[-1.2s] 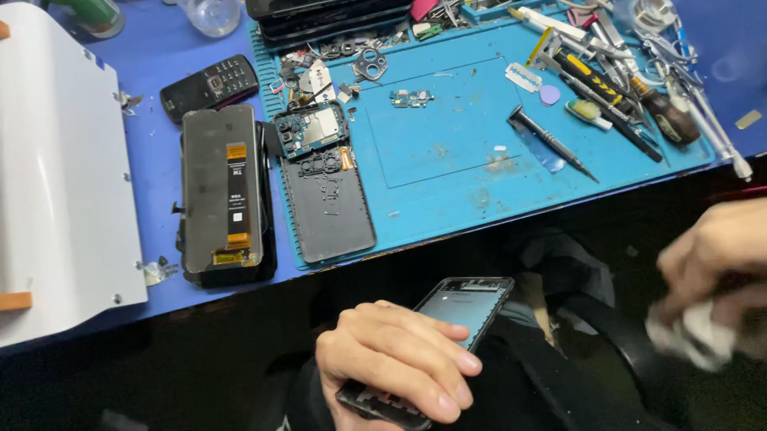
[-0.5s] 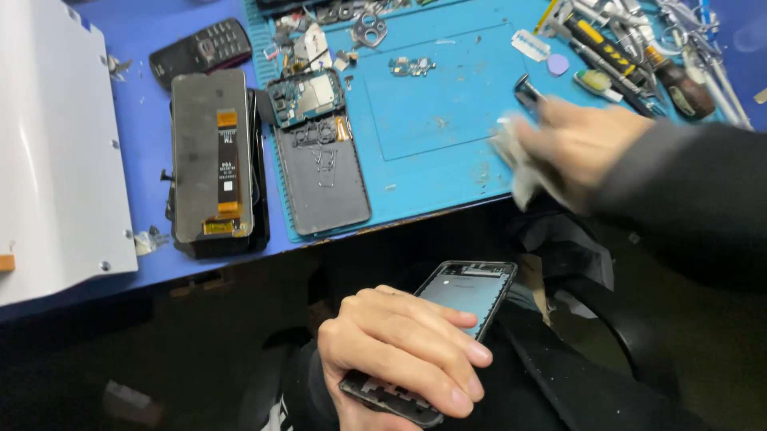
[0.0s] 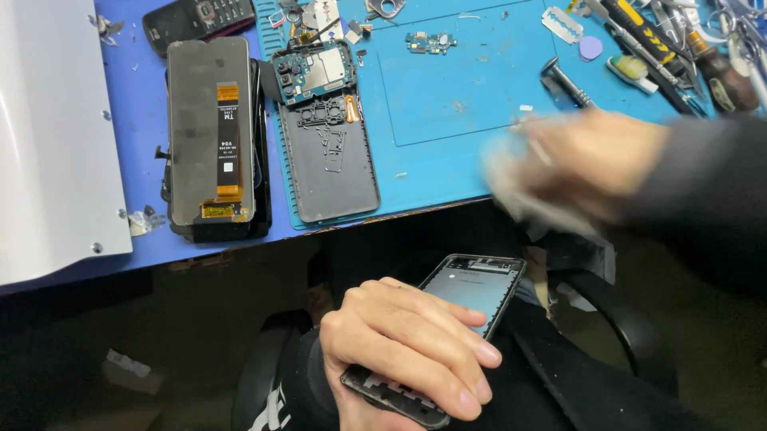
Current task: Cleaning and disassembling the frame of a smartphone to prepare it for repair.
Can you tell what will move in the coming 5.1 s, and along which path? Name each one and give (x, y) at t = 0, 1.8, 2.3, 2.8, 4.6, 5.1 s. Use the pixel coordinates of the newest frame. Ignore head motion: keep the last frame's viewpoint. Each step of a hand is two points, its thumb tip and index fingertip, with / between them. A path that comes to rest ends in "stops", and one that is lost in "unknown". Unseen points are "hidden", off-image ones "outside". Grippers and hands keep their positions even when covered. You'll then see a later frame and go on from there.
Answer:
black phone frame with silver plate: (439, 335) (506, 210) (501, 208) (516, 204) (534, 200) (533, 198)
dark precision screwdriver: (580, 98) (580, 98) (590, 96) hidden (606, 135) (606, 135)
metal flat-blade scraper tool: hidden (620, 44) (620, 44) (620, 44) hidden (612, 123)
left hand: (432, 418)/(458, 398) (569, 269)/(563, 246) (549, 253)/(547, 242) (573, 223)/(573, 215) (550, 215)/(557, 193) (542, 199)/(544, 189)

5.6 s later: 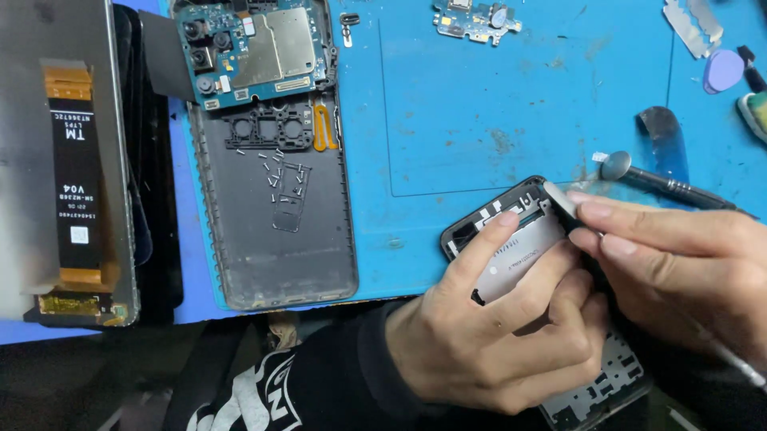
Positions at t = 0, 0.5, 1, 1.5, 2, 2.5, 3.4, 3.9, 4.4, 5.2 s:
black phone frame with silver plate: (549, 305) (542, 291) (538, 288) (525, 301) (528, 316) (533, 313) (534, 287) (534, 291) stops
metal flat-blade scraper tool: (665, 299) (644, 285) (659, 279) (622, 179) (545, 198) (567, 195) (691, 233) (655, 302) (631, 292) (664, 279)
left hand: (553, 325)/(572, 311) (546, 317)/(542, 316) (542, 319)/(541, 314) (559, 326)/(548, 314) (552, 338)/(540, 326) (555, 336)/(545, 325) (548, 311)/(565, 287) (548, 314)/(567, 283) (541, 327)/(560, 291) (544, 321)/(560, 288)
right hand: (623, 243)/(586, 222) (609, 263)/(583, 235) (635, 244)/(598, 223) (575, 179)/(571, 142) (547, 172)/(534, 159) (544, 168)/(545, 163) (662, 195)/(675, 206) (622, 256)/(589, 225) (600, 259)/(568, 208) (602, 256)/(583, 240)

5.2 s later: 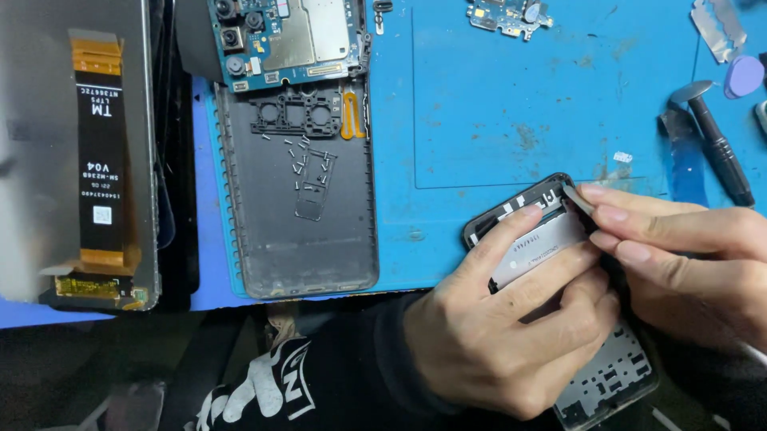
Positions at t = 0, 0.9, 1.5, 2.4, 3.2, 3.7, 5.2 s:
black phone frame with silver plate: (560, 302) (552, 300) (548, 302) (548, 302) (545, 304) (550, 302) (555, 321)
metal flat-blade scraper tool: (681, 287) (664, 299) (640, 309) (668, 283) (645, 300) (674, 284) (610, 217)
left hand: (570, 327)/(590, 295) (560, 332)/(581, 291) (553, 336)/(580, 296) (553, 335)/(575, 297) (550, 337)/(569, 302) (553, 351)/(571, 311) (572, 333)/(589, 315)
right hand: (616, 261)/(598, 243) (618, 263)/(607, 232) (607, 259)/(591, 211) (614, 254)/(612, 233) (603, 263)/(579, 223) (604, 238)/(601, 209) (569, 168)/(585, 153)

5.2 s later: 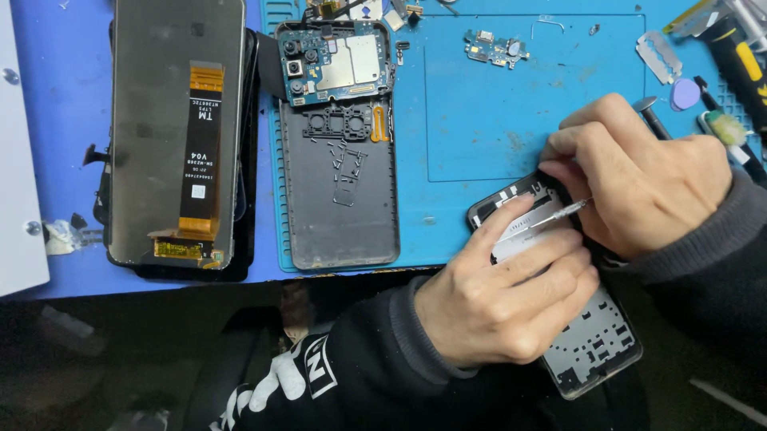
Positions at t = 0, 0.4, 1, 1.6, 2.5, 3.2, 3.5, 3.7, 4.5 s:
black phone frame with silver plate: (555, 281) (558, 280) (688, 312) (632, 239) (586, 236) (577, 187) (576, 190) (581, 188) (587, 197)
metal flat-blade scraper tool: (593, 200) hidden hidden hidden (745, 257) (643, 282) (661, 294) (656, 288) (635, 270)
left hand: (570, 290)/(582, 273) (573, 284)/(591, 272) (732, 347)/outside (711, 255)/(715, 222) (568, 287)/(572, 254) (532, 263)/(544, 239) (533, 259)/(543, 237) (535, 259)/(548, 231) (533, 273)/(543, 248)
right hand: (556, 164)/(567, 150) (716, 335)/(724, 338) (606, 281)/(604, 283) (591, 273)/(592, 276) (722, 253)/(708, 245) (603, 253)/(578, 234) (629, 276)/(593, 258) (631, 264)/(598, 247) (576, 227)/(567, 205)

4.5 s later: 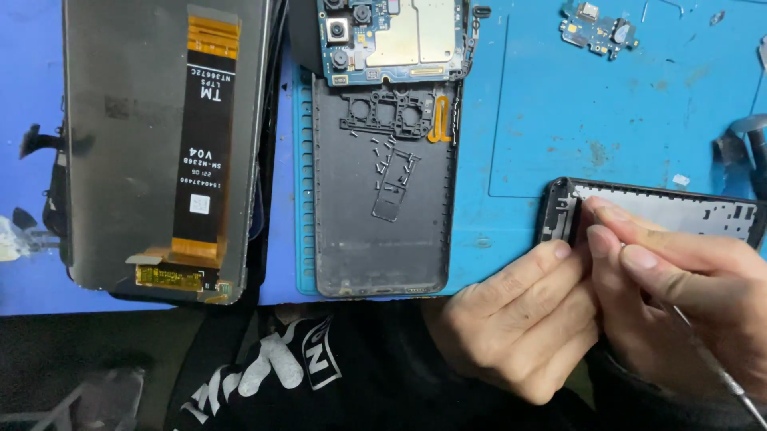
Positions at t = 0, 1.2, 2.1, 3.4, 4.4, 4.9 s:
metal flat-blade scraper tool: (669, 305) (657, 307) (655, 305) (652, 307) (661, 297) (661, 285)
right hand: (609, 246)/(604, 219) (600, 236)/(599, 217) (600, 252)/(589, 226) (609, 251)/(587, 225) (598, 254)/(626, 260) (607, 243)/(616, 246)

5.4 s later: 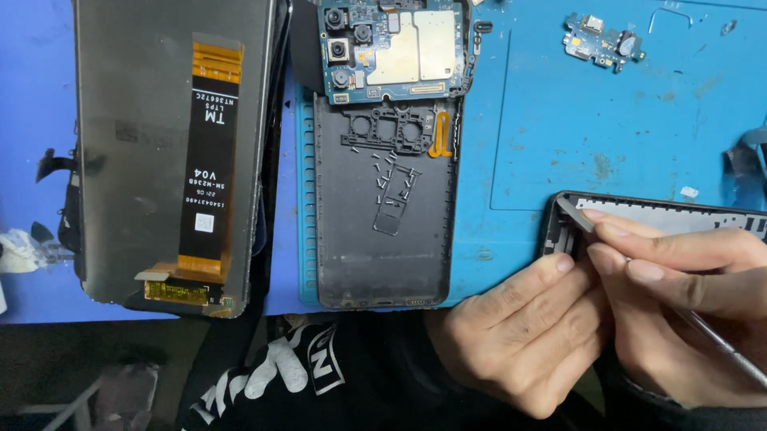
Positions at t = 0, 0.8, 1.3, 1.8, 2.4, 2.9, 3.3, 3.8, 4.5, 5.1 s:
metal flat-blade scraper tool: (671, 302) (669, 310) (667, 311) (664, 321) (656, 319) (651, 307) stops
left hand: (573, 317)/(583, 289) (575, 317)/(591, 293) (576, 317)/(590, 290) (572, 320)/(589, 294) (566, 320)/(583, 292) (559, 326)/(577, 292) (555, 322)/(573, 289) (563, 324)/(574, 291) (559, 339)/(567, 303) (557, 318)/(581, 284)
right hand: (614, 264)/(611, 252) (612, 269)/(614, 264) (592, 287)/(577, 277) (598, 264)/(617, 288) (590, 258)/(621, 276) (587, 256)/(578, 235) (588, 258)/(588, 256) (591, 249)/(612, 267) (574, 249)/(577, 248) (588, 248)/(615, 260)

